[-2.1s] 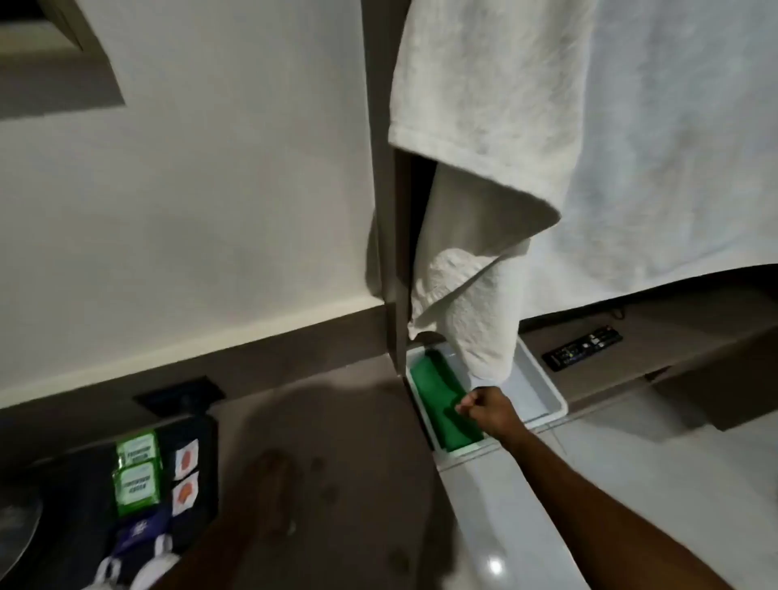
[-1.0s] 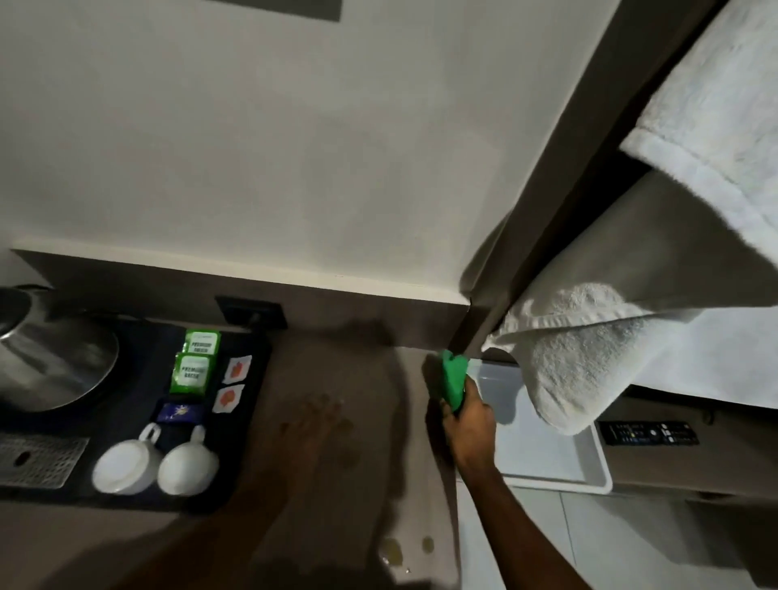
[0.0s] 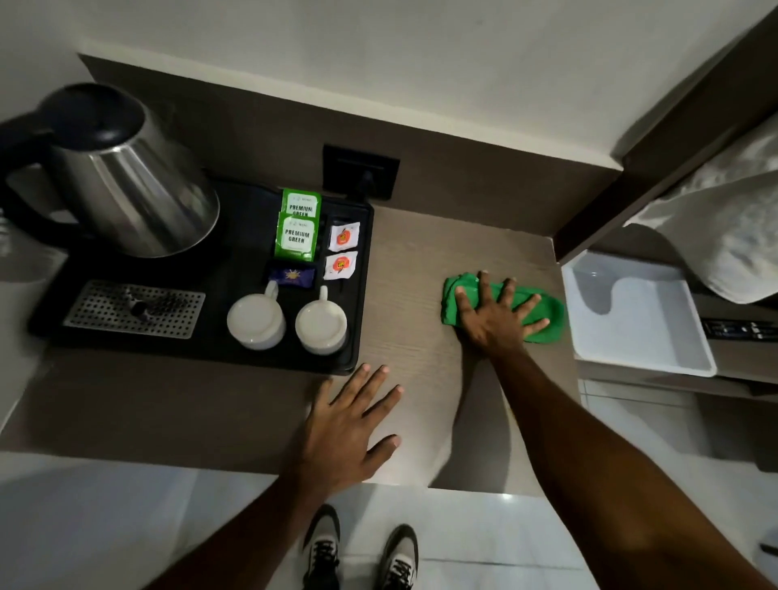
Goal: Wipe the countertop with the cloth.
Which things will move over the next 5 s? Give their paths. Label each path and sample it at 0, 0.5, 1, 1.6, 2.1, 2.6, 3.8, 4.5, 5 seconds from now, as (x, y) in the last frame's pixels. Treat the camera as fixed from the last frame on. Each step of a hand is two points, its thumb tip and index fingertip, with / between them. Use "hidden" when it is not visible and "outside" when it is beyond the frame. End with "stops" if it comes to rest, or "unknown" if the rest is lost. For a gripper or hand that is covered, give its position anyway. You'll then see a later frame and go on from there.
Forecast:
green cloth: (502, 308) (489, 315) (495, 330) (509, 307) (489, 305) (485, 346) (521, 408) (510, 404) (485, 429)
right hand: (458, 290)/(482, 274) (444, 309)/(463, 283) (462, 331)/(477, 299) (462, 294)/(486, 275) (450, 294)/(474, 270) (448, 336)/(470, 309) (492, 413)/(516, 391) (480, 400)/(499, 386) (456, 430)/(477, 409)

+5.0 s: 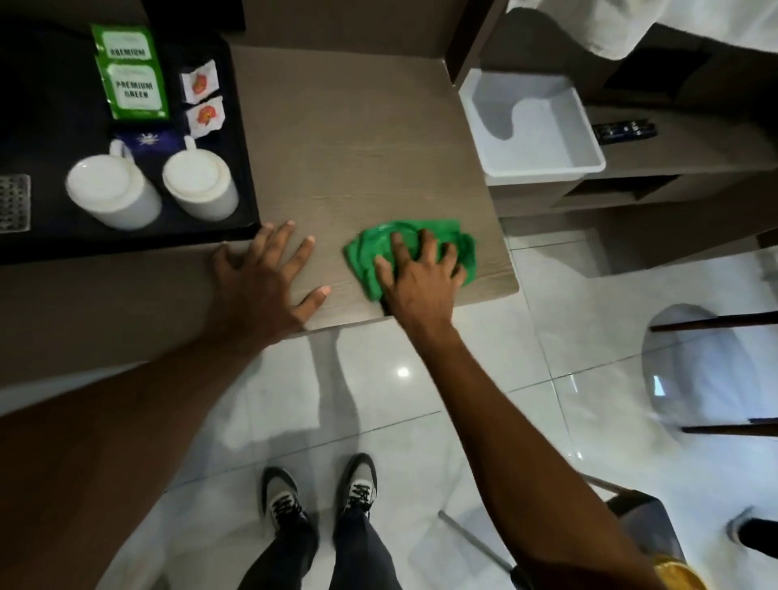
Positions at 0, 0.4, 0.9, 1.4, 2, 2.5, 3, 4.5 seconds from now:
green cloth: (411, 255) (414, 260) (405, 253) (446, 246) (415, 248) (413, 240) (397, 238) (394, 121)
left hand: (322, 290)/(306, 241) (325, 288)/(306, 238) (323, 286)/(305, 240) (322, 287)/(304, 239) (324, 289)/(304, 240) (295, 228)/(289, 157) (312, 208)/(308, 110) (292, 193)/(317, 97)
right hand: (383, 262)/(400, 242) (385, 265)/(403, 241) (377, 265)/(396, 241) (413, 250)/(438, 226) (369, 262)/(387, 220) (353, 245)/(373, 216) (333, 252)/(348, 218) (345, 109)/(367, 85)

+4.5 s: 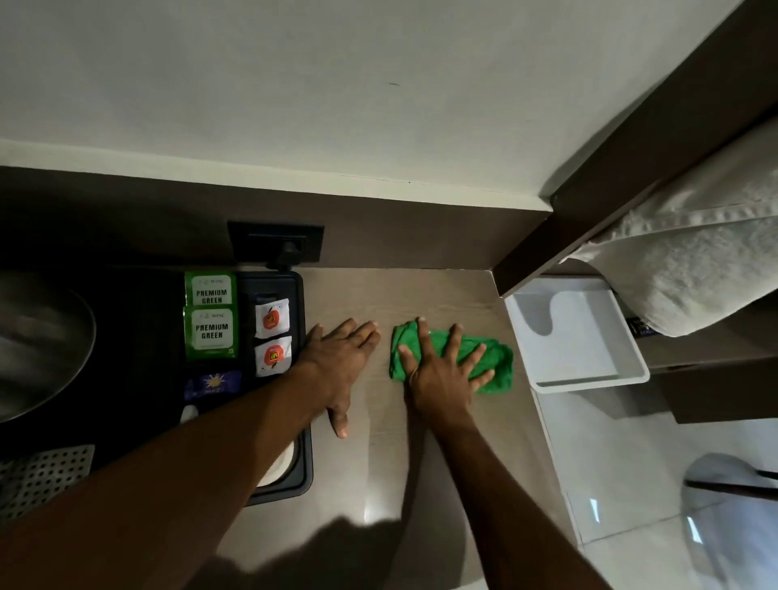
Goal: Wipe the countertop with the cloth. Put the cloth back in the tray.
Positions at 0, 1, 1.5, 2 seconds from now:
green cloth: (451, 359) (455, 374) (579, 349) (526, 313)
left hand: (346, 432)/(377, 325) (347, 429)/(382, 322) (407, 334)/(379, 306) (403, 331)/(381, 308)
right hand: (404, 345)/(426, 316) (424, 411)/(427, 366) (588, 353)/(587, 342) (519, 320)/(519, 312)

